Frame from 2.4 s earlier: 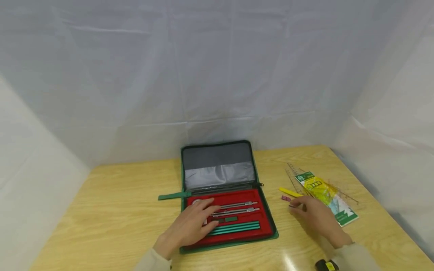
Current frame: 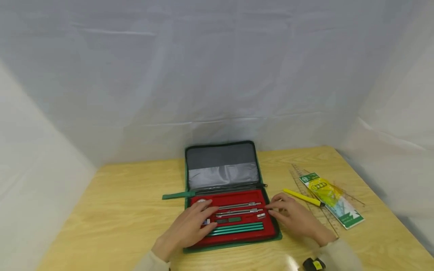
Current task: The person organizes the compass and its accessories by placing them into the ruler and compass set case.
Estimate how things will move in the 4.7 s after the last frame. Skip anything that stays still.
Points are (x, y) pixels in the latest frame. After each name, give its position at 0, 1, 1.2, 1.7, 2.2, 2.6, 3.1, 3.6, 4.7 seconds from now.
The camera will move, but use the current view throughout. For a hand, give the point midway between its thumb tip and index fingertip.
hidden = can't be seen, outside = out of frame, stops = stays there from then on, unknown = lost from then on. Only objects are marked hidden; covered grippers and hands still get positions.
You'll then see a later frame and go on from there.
small pink lead container: hidden (289, 198) (289, 199) (288, 204) (276, 204) (257, 212) (254, 215) stops
right hand: (260, 208) (279, 196) (276, 200) (280, 205) (269, 204) (249, 214) (247, 217) stops

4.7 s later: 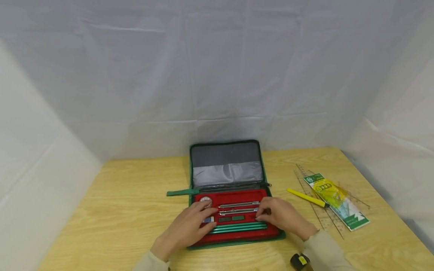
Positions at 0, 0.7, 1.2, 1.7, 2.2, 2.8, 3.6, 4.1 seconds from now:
yellow utility knife: (308, 198) (308, 198) (308, 198) (308, 198) (308, 198) (314, 198) (308, 208) (304, 209)
left hand: (212, 214) (211, 214) (215, 210) (224, 209) (229, 208) (224, 209) (222, 211) (221, 212)
right hand: (249, 216) (250, 215) (266, 205) (292, 195) (307, 194) (306, 200) (300, 207) (297, 208)

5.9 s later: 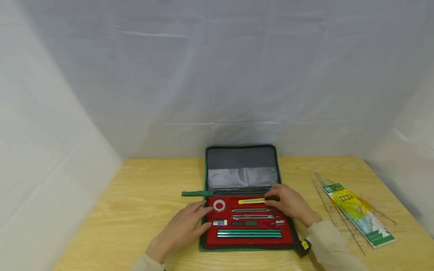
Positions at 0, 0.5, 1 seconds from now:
right hand: (257, 198) (265, 199) (268, 200)

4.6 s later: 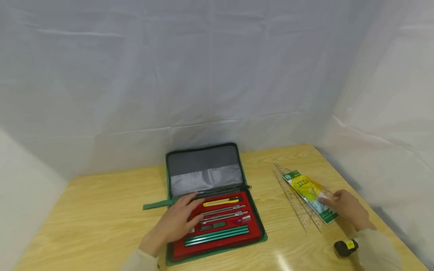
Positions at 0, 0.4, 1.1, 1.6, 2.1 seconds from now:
clear plastic protractor: (321, 192) (320, 188) (311, 182) (296, 177) (294, 177)
left hand: (199, 206) (195, 204) (178, 195) (163, 182) (163, 171)
right hand: (318, 195) (320, 191) (314, 180) (298, 177) (296, 179)

